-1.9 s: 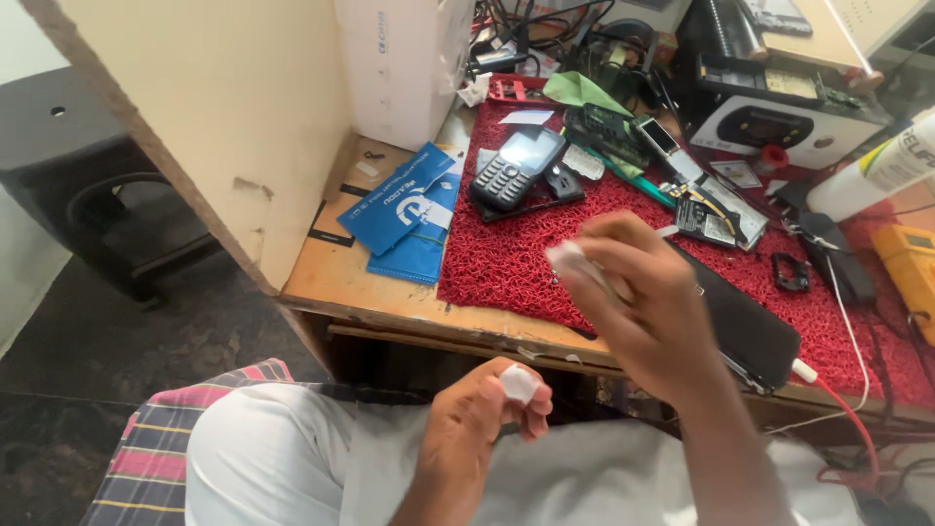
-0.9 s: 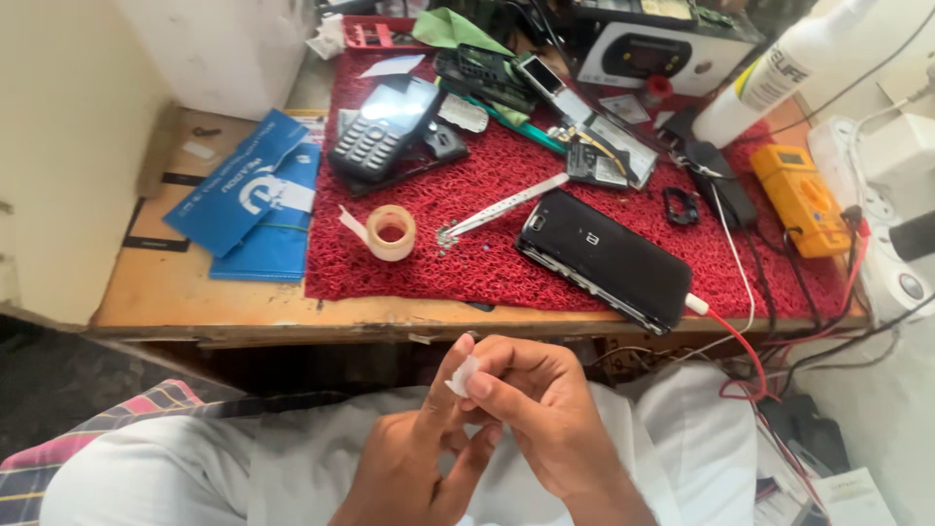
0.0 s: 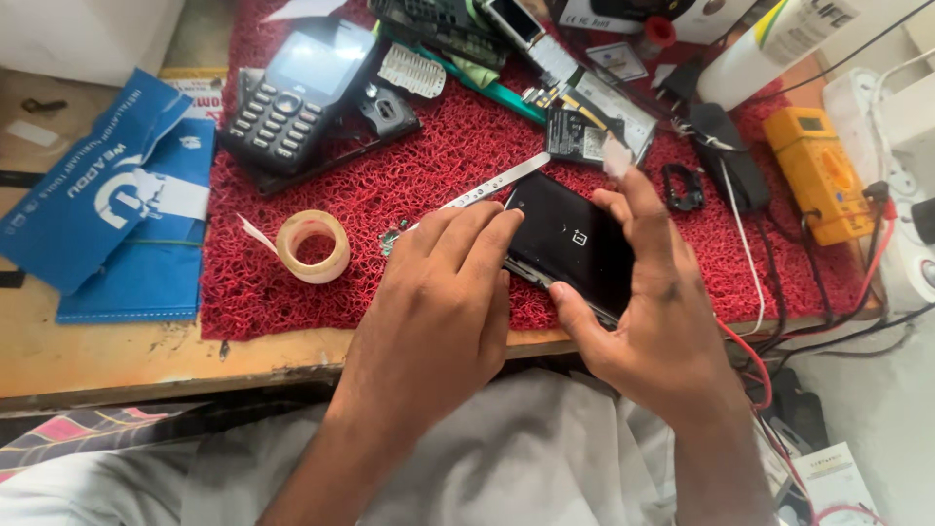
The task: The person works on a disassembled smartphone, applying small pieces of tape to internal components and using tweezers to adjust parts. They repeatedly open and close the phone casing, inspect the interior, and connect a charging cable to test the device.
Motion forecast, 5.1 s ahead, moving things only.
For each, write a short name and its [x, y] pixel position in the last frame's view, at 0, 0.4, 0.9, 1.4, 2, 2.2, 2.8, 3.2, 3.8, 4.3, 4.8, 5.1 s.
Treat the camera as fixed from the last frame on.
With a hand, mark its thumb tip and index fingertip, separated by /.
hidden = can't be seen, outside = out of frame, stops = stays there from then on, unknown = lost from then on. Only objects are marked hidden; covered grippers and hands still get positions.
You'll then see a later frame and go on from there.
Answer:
black smartphone with loose back cover: [587, 256] [581, 251] [590, 253] [611, 249] [624, 260] [619, 258] [614, 268] [608, 285] [597, 281] [600, 282] [619, 309] [634, 336]
small piece of white tape: [617, 156] [621, 159] [637, 161] [669, 158] [694, 160] [697, 162] [650, 180] [632, 180] [628, 176] [638, 177] [652, 202] [799, 190]
left hand: [499, 279]/[506, 211] [491, 275]/[503, 213] [496, 286]/[507, 204] [560, 306]/[532, 243] [587, 307]/[548, 229] [588, 296]/[558, 244] [468, 312]/[443, 270] [246, 279]/[238, 268] [228, 263]/[217, 229] [225, 304]/[218, 285] [532, 342]/[600, 211] [561, 349]/[689, 207]
right hand: [560, 290]/[627, 161] [564, 303]/[631, 163] [578, 312]/[646, 162] [585, 303]/[677, 162] [593, 313]/[693, 181] [591, 312]/[709, 177] [581, 313]/[666, 179] [583, 325]/[635, 182] [611, 343]/[638, 183] [614, 337]/[651, 190] [612, 352]/[664, 205] [702, 329]/[779, 205]

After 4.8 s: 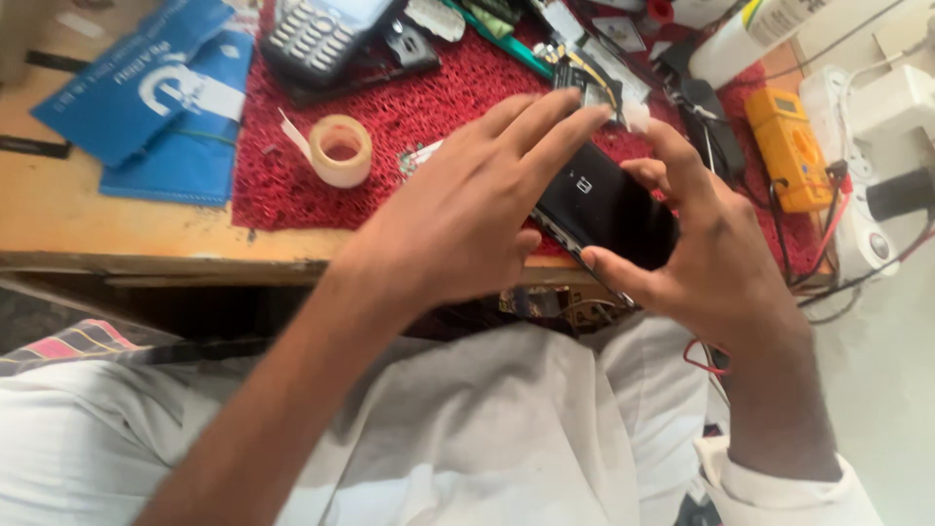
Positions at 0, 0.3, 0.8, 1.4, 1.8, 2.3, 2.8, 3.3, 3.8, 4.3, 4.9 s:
black smartphone with loose back cover: [602, 205] [611, 237] [618, 237] [625, 236] [622, 231] [613, 221] [605, 213] [592, 210] [609, 205] [630, 187] [643, 166]
small piece of white tape: [636, 117] [755, 117] [747, 216] [730, 213] [759, 216] [732, 190] [682, 171] [668, 210] [750, 189] [770, 156] [793, 138]
red charging cable with white plug: [698, 355] [698, 355] [701, 314] [675, 312] [684, 321] [574, 361] stops
left hand: [526, 237]/[592, 106] [548, 260]/[666, 131] [553, 274]/[672, 167] [561, 272]/[686, 169] [559, 265]/[688, 167] [537, 236]/[665, 139] [521, 195]/[636, 129] [520, 207]/[591, 166] [536, 211]/[596, 151] [590, 189]/[610, 147] [608, 165]/[616, 132]
right hand: [592, 257]/[645, 117] [670, 242]/[739, 132] [665, 288]/[751, 225] [656, 295]/[744, 224] [643, 297]/[754, 224] [609, 306]/[746, 197] [594, 283]/[692, 176] [598, 276]/[672, 209] [638, 261]/[730, 202] [678, 230]/[756, 174] [698, 198]/[767, 160]

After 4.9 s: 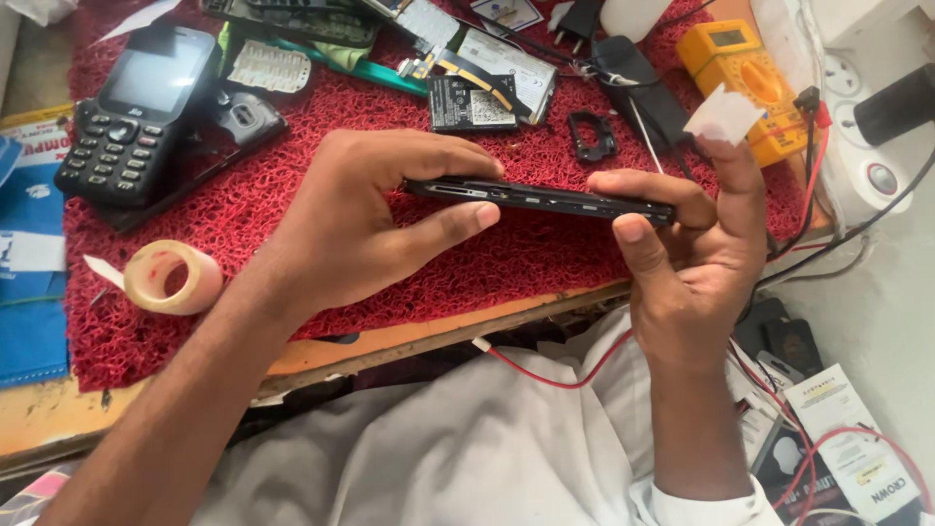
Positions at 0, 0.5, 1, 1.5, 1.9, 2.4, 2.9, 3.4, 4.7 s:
black smartphone with loose back cover: [541, 199] [540, 204] [541, 219] [540, 223] [530, 231] [554, 220] [558, 199] [554, 200] [594, 202]
small piece of white tape: [723, 115] [726, 118] [684, 122] [589, 118] [565, 154] [615, 125] [639, 91] [726, 105] [728, 121]
left hand: [488, 216]/[491, 170] [492, 219]/[506, 170] [484, 240]/[511, 179] [471, 257]/[521, 156] [507, 291]/[514, 156] [519, 255]/[523, 188] [534, 219]/[534, 173] [529, 217]/[533, 168] [581, 217]/[566, 174]
right hand: [621, 219]/[701, 145] [621, 226]/[705, 143] [631, 238]/[685, 135] [574, 291]/[606, 120] [550, 303]/[575, 155] [571, 262]/[630, 121] [580, 228]/[648, 92] [636, 226]/[714, 120] [645, 229]/[719, 130]

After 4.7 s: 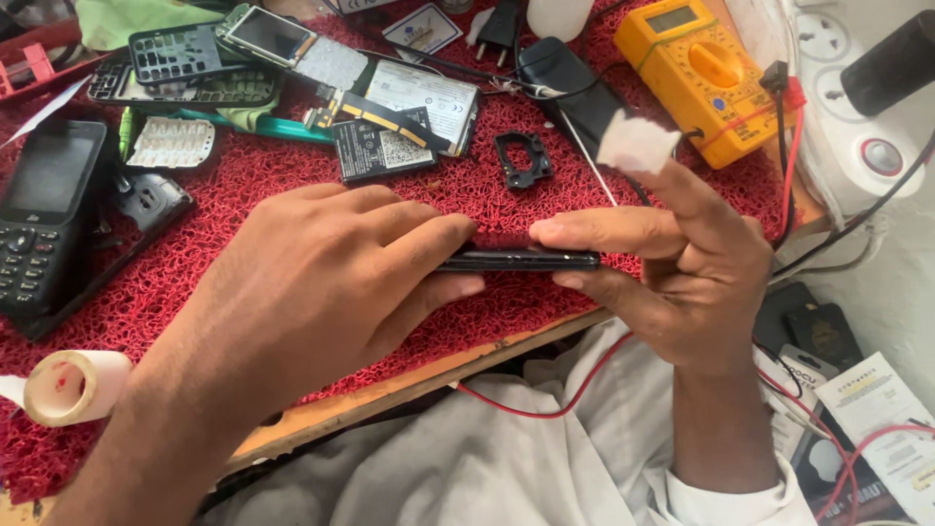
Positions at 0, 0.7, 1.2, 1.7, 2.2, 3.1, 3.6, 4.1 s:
black smartphone with loose back cover: [489, 260] [465, 250] [450, 277] [436, 303] [428, 306] [439, 353] [474, 516] outside
small piece of white tape: [637, 143] [640, 127] [621, 201] [571, 260] [580, 272] [640, 328] [780, 289] [765, 358]
left hand: [467, 284]/[449, 234] [373, 278]/[386, 226] [372, 314]/[370, 262] [349, 337]/[363, 284] [285, 355]/[259, 300] [306, 373]/[364, 331] outside outside
right hand: [567, 274]/[624, 158] [578, 258]/[632, 133] [556, 300]/[619, 180] [548, 306]/[570, 252] [540, 315]/[584, 277] [554, 380]/[622, 312] [649, 475]/[749, 316] outside/[729, 379]

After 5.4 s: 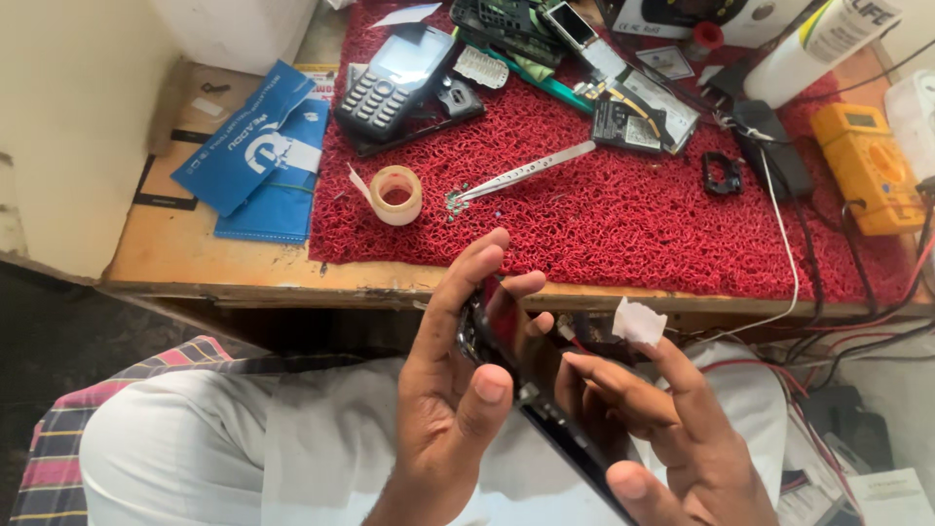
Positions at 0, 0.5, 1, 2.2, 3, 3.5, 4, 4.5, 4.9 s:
black smartphone with loose back cover: [552, 394] [568, 387] [604, 359] [638, 296] [655, 306] [642, 305] [634, 310] [625, 325] [648, 330]
small piece of white tape: [638, 321] [646, 308] [661, 296] [695, 277] [723, 268] [710, 264] [713, 264] [710, 265] [727, 268]
left hand: [493, 366]/[492, 252] [586, 385]/[501, 243] [598, 372]/[510, 235] [674, 352]/[660, 325] [637, 337]/[553, 201] [608, 281]/[538, 188] [584, 267]/[557, 195] [553, 249]/[586, 216] [574, 245]/[628, 228]
right hand: [628, 471]/[650, 333] [657, 432]/[650, 329] [699, 412]/[657, 315] [734, 383]/[687, 295] [759, 371]/[694, 288] [748, 354]/[689, 280] [751, 352]/[683, 283] [752, 376]/[688, 287] [790, 377]/[691, 287]

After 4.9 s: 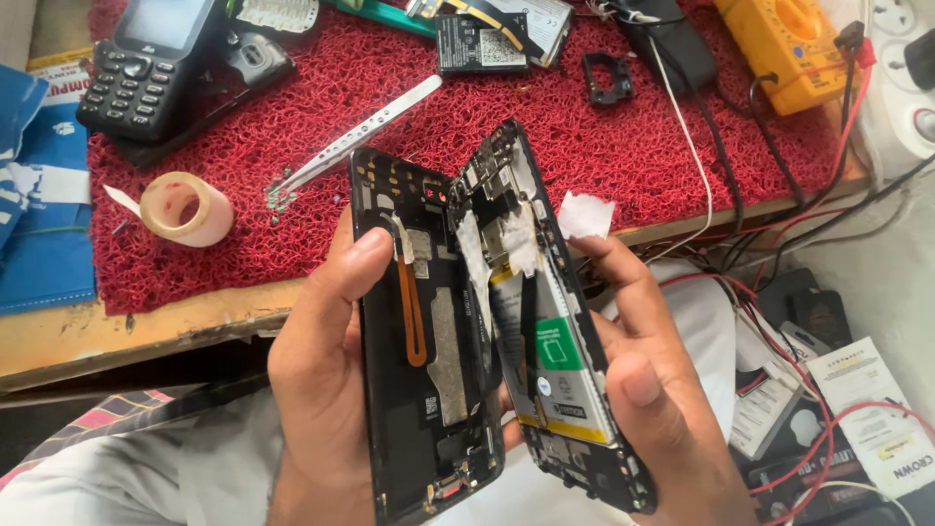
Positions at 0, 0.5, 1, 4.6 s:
black smartphone with loose back cover: [497, 321] [531, 300] [562, 318] hidden
small piece of white tape: [586, 216] [608, 204] [605, 165] hidden
left hand: [371, 241]/[452, 194] [478, 266]/[395, 144] [634, 368]/[479, 190] unknown
right hand: [646, 367]/[571, 236] [578, 336]/[572, 216] [552, 289]/[587, 198] unknown

